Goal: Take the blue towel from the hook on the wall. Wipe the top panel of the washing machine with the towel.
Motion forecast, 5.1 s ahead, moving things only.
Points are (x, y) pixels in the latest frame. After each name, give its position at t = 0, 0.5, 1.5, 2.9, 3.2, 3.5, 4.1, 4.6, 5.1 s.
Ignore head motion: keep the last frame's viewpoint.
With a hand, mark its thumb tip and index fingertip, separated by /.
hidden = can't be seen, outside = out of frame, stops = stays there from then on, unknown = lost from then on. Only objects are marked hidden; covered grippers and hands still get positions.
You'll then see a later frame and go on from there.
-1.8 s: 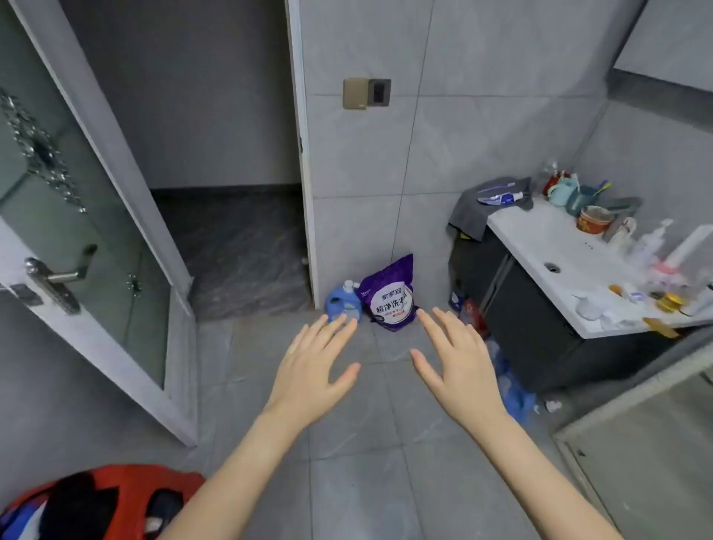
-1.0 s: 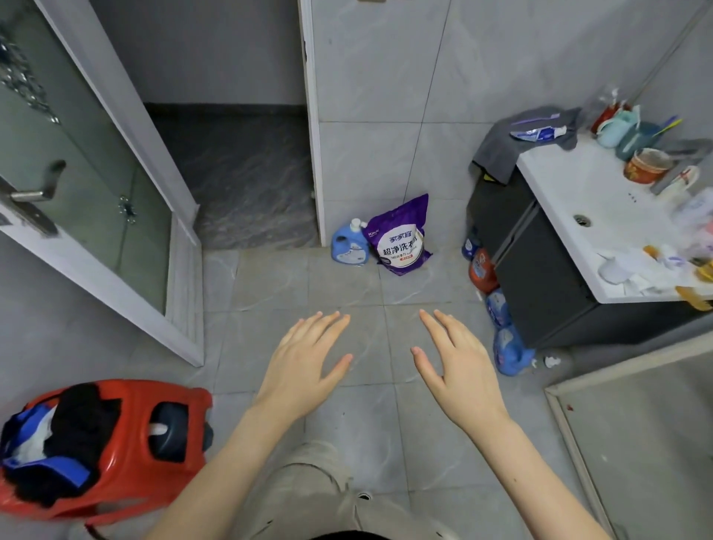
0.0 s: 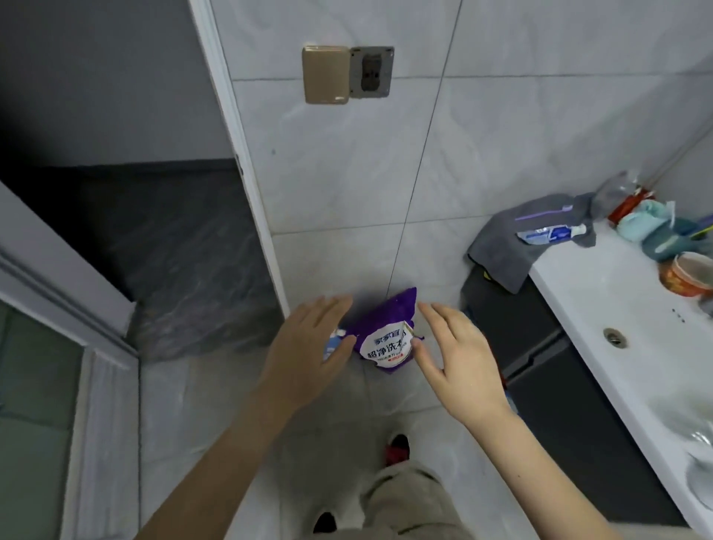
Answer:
blue towel: hidden hidden outside outside (436, 64) (432, 238) outside hidden hidden
left hand: (350, 334)/(347, 303) (396, 209)/(384, 191) outside outside (349, 9)/outside (387, 192)/(391, 183) outside unknown
right hand: (417, 339)/(422, 308) (432, 196)/(429, 179) outside outside (437, 28)/outside (432, 215)/(459, 194) outside unknown

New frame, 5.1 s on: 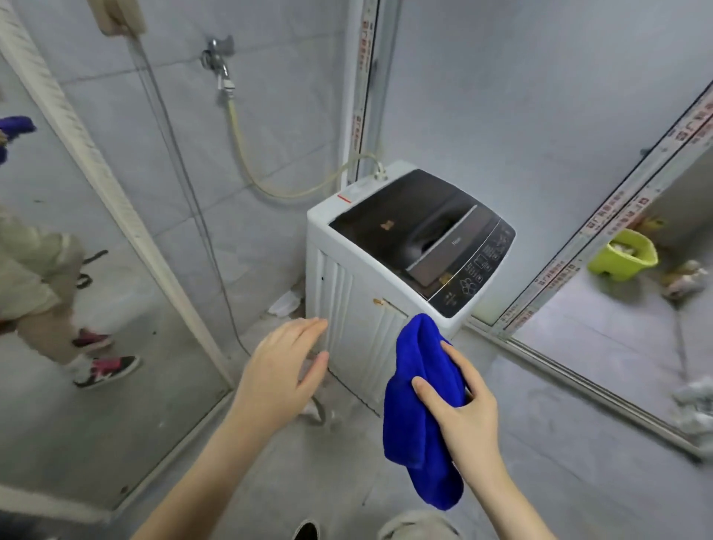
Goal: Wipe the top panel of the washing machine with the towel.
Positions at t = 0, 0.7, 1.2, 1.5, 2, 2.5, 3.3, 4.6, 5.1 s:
blue towel: (423, 410) (518, 270) (482, 234) (462, 208) (443, 213) (455, 221) (469, 248) (478, 261) (414, 264)
left hand: (324, 352)/(324, 327) (436, 290)/(418, 286) (425, 248)/(407, 249) (416, 235)/(397, 238) (467, 257)/(447, 265) (470, 282)/(445, 298) (467, 293)/(430, 308) (454, 318)/(432, 317) (448, 317)/(434, 316)
right hand: (414, 382)/(439, 345) (505, 261)/(506, 236) (472, 227)/(467, 208) (453, 209)/(440, 190) (440, 221)/(418, 209) (452, 232)/(435, 225) (459, 264)/(444, 258) (471, 277)/(453, 277) (396, 268)/(379, 263)

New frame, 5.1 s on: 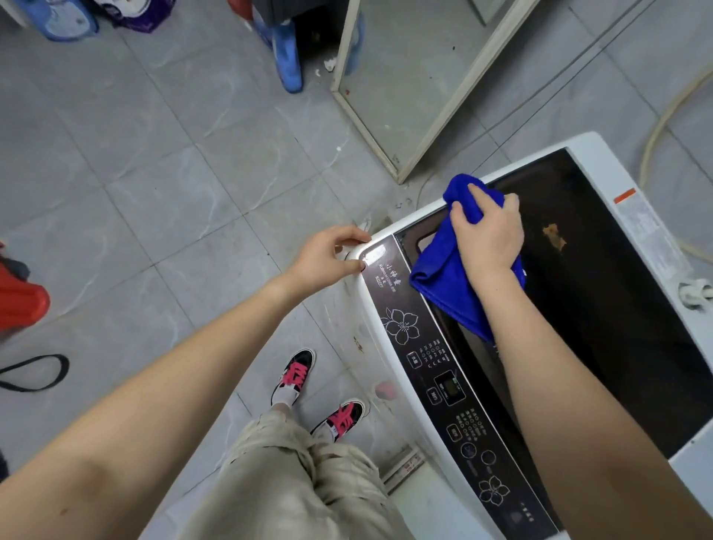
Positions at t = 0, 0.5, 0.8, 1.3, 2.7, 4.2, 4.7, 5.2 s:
blue towel: (465, 256) (479, 248) (513, 334) (491, 285) (581, 343) (595, 340) (592, 360) (557, 300)
left hand: (361, 267)/(368, 242) (403, 237)/(406, 220) (421, 236)/(423, 212) (433, 238)/(430, 208) (472, 233)/(486, 205) stops
right hand: (457, 203)/(472, 184) (484, 192)/(499, 172) (510, 303)/(525, 275) (486, 242)/(503, 218) (596, 300)/(610, 286) (608, 289)/(623, 278) (600, 316)/(612, 300) (562, 254)/(572, 235)

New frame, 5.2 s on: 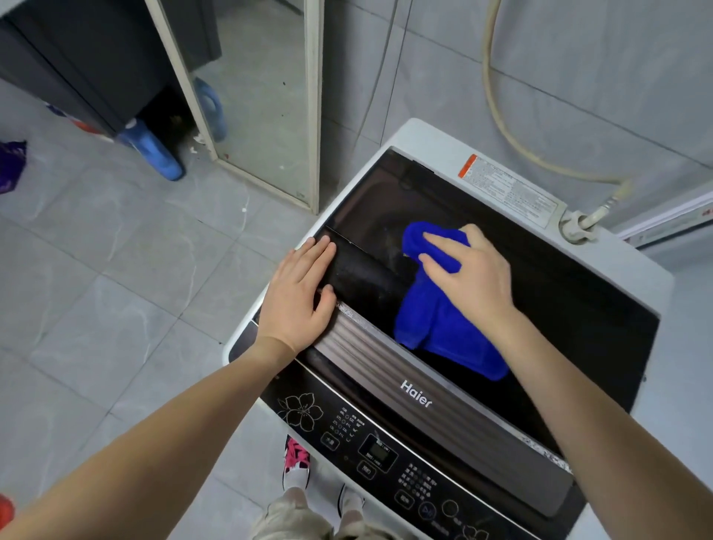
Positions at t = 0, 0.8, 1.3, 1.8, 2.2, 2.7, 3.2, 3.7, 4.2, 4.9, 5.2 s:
blue towel: (446, 303) (448, 295) (415, 265) (403, 268) (484, 281) (480, 282) (407, 209) (425, 257) (397, 264) (409, 205) (401, 213)
left hand: (326, 282)/(331, 243) (327, 283)/(331, 245) (326, 285)/(331, 246) (326, 285)/(331, 246) (328, 282)/(332, 244) (329, 282)/(332, 244) (327, 283)/(333, 244) (301, 275)/(304, 248) stops
right hand: (426, 256)/(429, 231) (411, 246)/(417, 220) (378, 220)/(381, 195) (367, 224)/(371, 199) (482, 215)/(498, 206) (481, 221)/(495, 204) (386, 150)/(397, 143) (392, 196)/(397, 178) (352, 231)/(348, 211) (369, 155)/(376, 142) (361, 173)/(367, 158)

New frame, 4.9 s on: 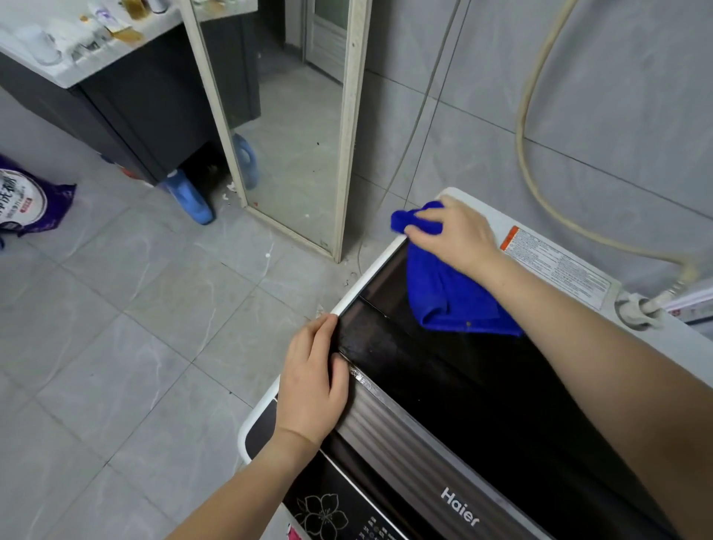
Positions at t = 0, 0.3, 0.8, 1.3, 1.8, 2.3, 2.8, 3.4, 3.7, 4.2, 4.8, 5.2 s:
blue towel: (448, 276) (439, 285) (561, 434) (545, 399) (691, 529) outside (405, 370) (357, 391) outside (395, 376) outside outside
left hand: (334, 352)/(335, 318) (334, 352)/(335, 319) (334, 353)/(333, 319) (335, 354)/(334, 318) (337, 356)/(333, 317) (333, 354)/(332, 319) (313, 369)/(331, 327) (283, 418)/(283, 374) (291, 449)/(280, 382) (318, 462)/(306, 384) (296, 452)/(300, 386) (298, 456)/(302, 388)
right hand: (408, 224)/(414, 210) (400, 243)/(404, 226) (542, 360)/(552, 348) (544, 333)/(555, 313) (712, 438)/outside (621, 469)/(627, 451) (353, 349)/(349, 324) (303, 361)/(309, 334) (405, 512)/(406, 469) (371, 325)/(385, 301) (456, 511)/(475, 481) outside

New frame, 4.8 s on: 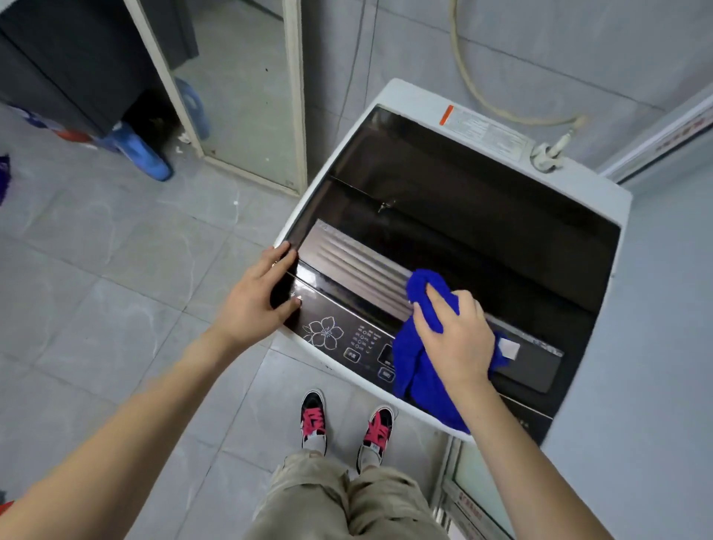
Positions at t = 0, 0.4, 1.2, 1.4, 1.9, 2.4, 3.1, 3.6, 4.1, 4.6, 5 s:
blue towel: (435, 354) (533, 414) (326, 319) (302, 306) (453, 395) (457, 323) (362, 320) (369, 231) (425, 253) (398, 245) (409, 249)
left hand: (296, 298)/(290, 249) (298, 300)/(292, 252) (246, 304)/(262, 265) (231, 286)/(244, 259) (286, 312)/(281, 257) (282, 316)/(278, 253) (283, 317)/(271, 258) (272, 321)/(268, 264) (269, 319)/(270, 261) (289, 283)/(284, 238) (325, 234)/(309, 198)
right hand: (420, 312)/(432, 292) (526, 375)/(538, 366) (286, 282)/(301, 262) (255, 287)/(265, 260) (433, 364)/(452, 346) (428, 275)/(444, 258) (310, 300)/(309, 272) (344, 187)/(356, 170) (427, 217)/(445, 204) (382, 212)/(385, 192) (380, 210)/(382, 189)

